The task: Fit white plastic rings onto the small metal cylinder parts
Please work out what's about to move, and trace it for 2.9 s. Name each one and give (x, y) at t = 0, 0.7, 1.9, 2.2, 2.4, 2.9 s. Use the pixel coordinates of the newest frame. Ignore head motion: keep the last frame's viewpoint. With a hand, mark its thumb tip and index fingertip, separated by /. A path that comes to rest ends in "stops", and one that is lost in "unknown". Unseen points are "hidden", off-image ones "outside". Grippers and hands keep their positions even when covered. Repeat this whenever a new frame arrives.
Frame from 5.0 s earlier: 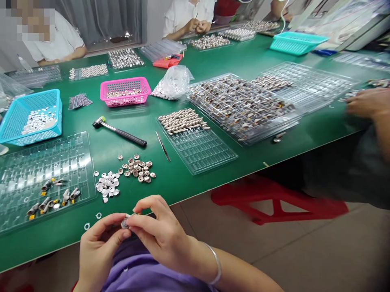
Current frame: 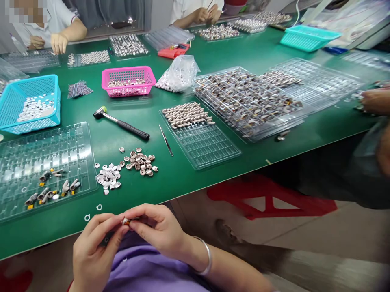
right hand: (129, 226)/(122, 219) (132, 222)/(127, 221) (132, 225)/(131, 218) (133, 224)/(130, 221) (129, 224)/(129, 221) (129, 224)/(132, 211)

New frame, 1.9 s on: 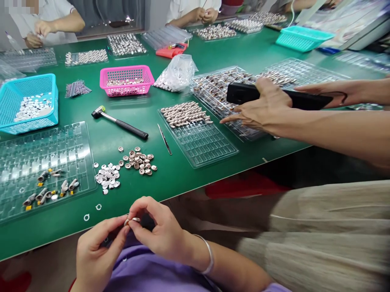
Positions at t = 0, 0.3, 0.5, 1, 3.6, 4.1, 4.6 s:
small metal cylinder part with yellow tab: (132, 221) (131, 219) (127, 219) (131, 217) (122, 236) (121, 239) (125, 237)

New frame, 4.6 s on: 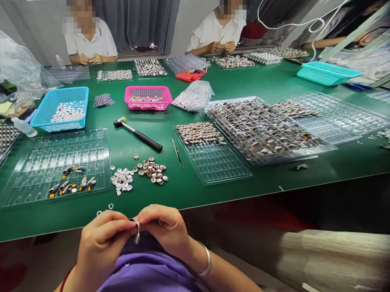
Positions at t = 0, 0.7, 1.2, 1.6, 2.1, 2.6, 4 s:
small metal cylinder part with yellow tab: (137, 231) (137, 232) (137, 235) (137, 238) (142, 237) (136, 221) (138, 220)
left hand: (131, 226)/(139, 229) (129, 226)/(138, 230) (129, 229)/(136, 236) (129, 230)/(135, 237) (135, 225)/(131, 233) (133, 233)/(132, 224) (125, 226)/(135, 221)
right hand: (138, 227)/(138, 226) (139, 224)/(137, 228) (138, 226)/(136, 230) (138, 229)/(136, 234) (141, 229)/(137, 232) (140, 218)/(136, 219) (140, 224)/(137, 222)

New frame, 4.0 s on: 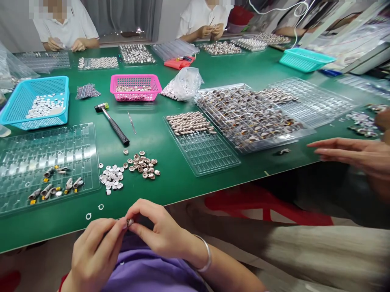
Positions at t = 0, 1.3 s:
left hand: (116, 230)/(126, 224) (124, 229)/(126, 221)

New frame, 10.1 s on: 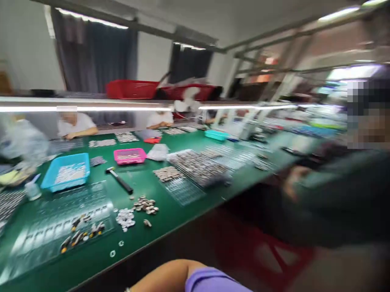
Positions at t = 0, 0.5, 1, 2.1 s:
blue anti-static wrist strap with cord: hidden (183, 248) (151, 260) outside

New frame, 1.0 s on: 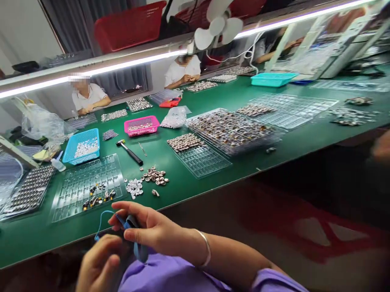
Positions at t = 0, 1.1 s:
blue anti-static wrist strap with cord: (134, 233) (77, 252)
left hand: (116, 253)/(118, 248) (88, 241)/(91, 225)
right hand: (125, 239)/(112, 210) (91, 264)/(85, 277)

